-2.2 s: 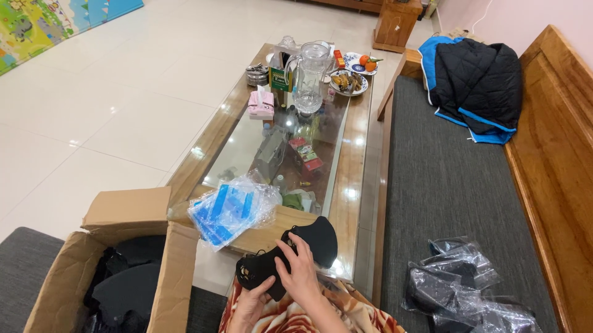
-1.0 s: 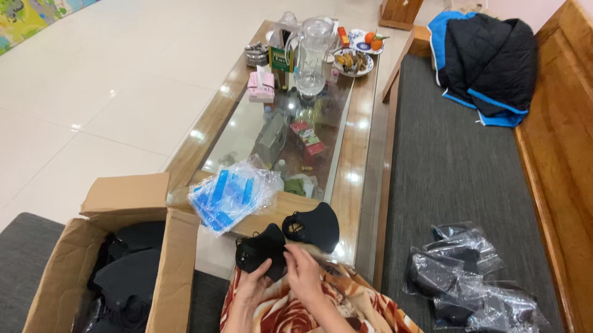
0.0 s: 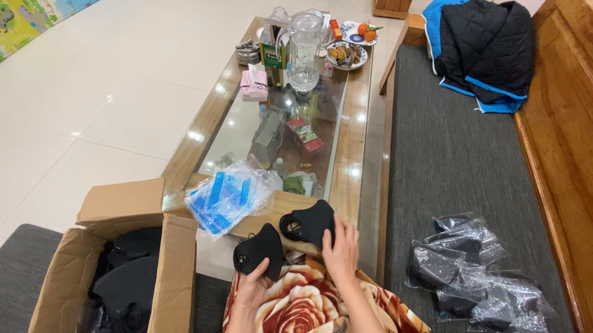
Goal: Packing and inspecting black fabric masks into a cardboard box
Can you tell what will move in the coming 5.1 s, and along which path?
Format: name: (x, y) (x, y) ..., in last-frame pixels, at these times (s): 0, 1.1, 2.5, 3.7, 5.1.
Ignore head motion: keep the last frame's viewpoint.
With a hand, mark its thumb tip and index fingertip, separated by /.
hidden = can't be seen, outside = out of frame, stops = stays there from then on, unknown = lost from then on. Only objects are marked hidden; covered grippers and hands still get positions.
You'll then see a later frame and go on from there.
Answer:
black fabric mask: hidden hidden (261, 255) (311, 221) (310, 226)
right hand: (327, 231)/(336, 214) (311, 239)/(318, 219) (272, 253)/(274, 248) (329, 227)/(330, 222) (332, 231)/(334, 221)

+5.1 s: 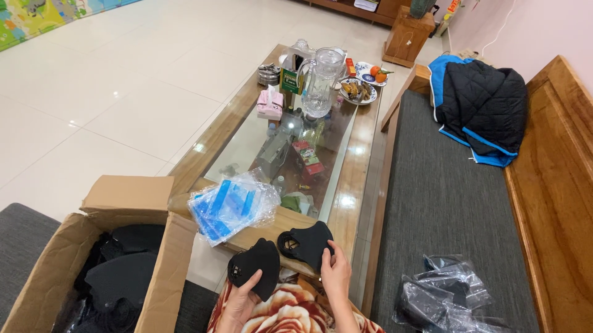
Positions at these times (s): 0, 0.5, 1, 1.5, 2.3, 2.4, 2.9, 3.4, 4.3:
black fabric mask: hidden hidden (259, 268) (254, 267) (266, 266) (289, 250) (309, 243) stops
right hand: (327, 252)/(330, 243) (312, 251)/(308, 245) (281, 254)/(279, 245) (270, 261)/(269, 255) (292, 262)/(288, 254) (302, 257)/(303, 249) (327, 252)/(333, 242) stops

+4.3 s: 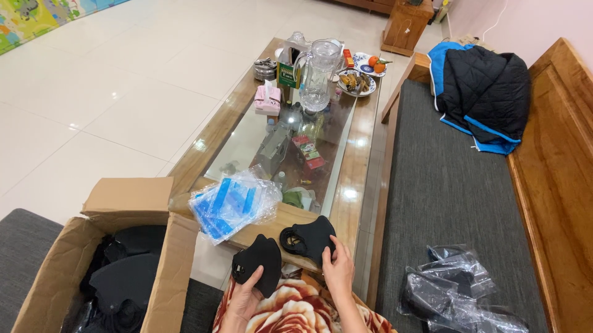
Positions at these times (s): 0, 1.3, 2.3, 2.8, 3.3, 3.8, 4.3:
black fabric mask: hidden (256, 268) (271, 259) (309, 240) stops
right hand: (327, 249)/(332, 237) (271, 261)/(268, 255) (294, 259)/(292, 251) (328, 247)/(330, 240) (329, 249)/(334, 236) (328, 249)/(331, 237) (301, 254)/(298, 246)

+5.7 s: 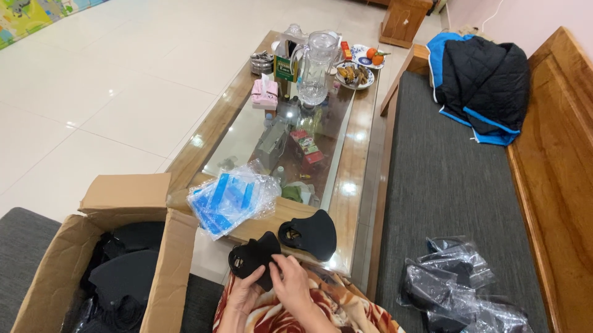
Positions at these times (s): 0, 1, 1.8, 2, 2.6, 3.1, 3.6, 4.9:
black fabric mask: (257, 257) (308, 235) (307, 235) (307, 235) (310, 234) (310, 234) (310, 234) hidden
black fabric mask: hidden hidden hidden hidden hidden (255, 265) (256, 258) (310, 233)
right hand: (272, 266)/(273, 258) (329, 240)/(333, 228) (327, 242)/(329, 229) (327, 241)/(329, 229) (297, 248)/(292, 239) (270, 257)/(265, 244) (265, 271)/(266, 257) (329, 240)/(334, 232)

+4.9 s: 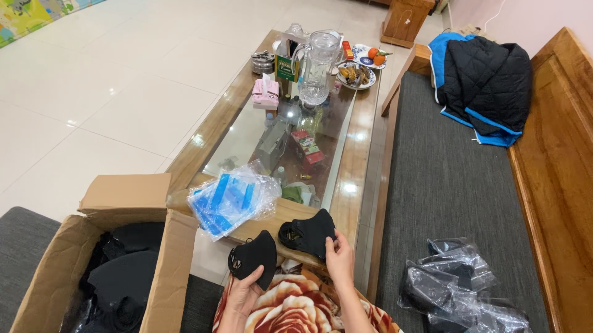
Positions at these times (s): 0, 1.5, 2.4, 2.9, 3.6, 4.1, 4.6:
black fabric mask: hidden hidden (252, 264) (255, 256) (306, 231) stops
right hand: (329, 240)/(333, 232) (325, 239)/(328, 226) (265, 261)/(262, 254) (268, 272)/(266, 261) (326, 240)/(327, 233) (329, 245)/(335, 233) (327, 245)/(332, 233)

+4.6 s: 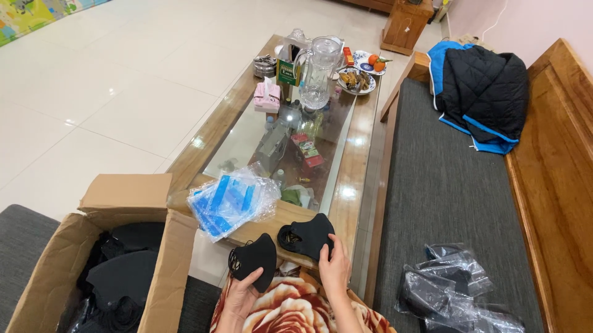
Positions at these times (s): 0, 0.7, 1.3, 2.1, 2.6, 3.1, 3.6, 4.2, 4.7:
black fabric mask: hidden hidden (256, 263) (251, 265) (255, 258) (260, 263) (308, 237) stops
right hand: (326, 247)/(331, 236) (326, 247)/(331, 236) (275, 254)/(276, 240) (264, 260)/(262, 254) (265, 276)/(265, 266) (282, 263)/(279, 255) (327, 246)/(330, 239) (325, 243)/(333, 230) (309, 251)/(316, 230)

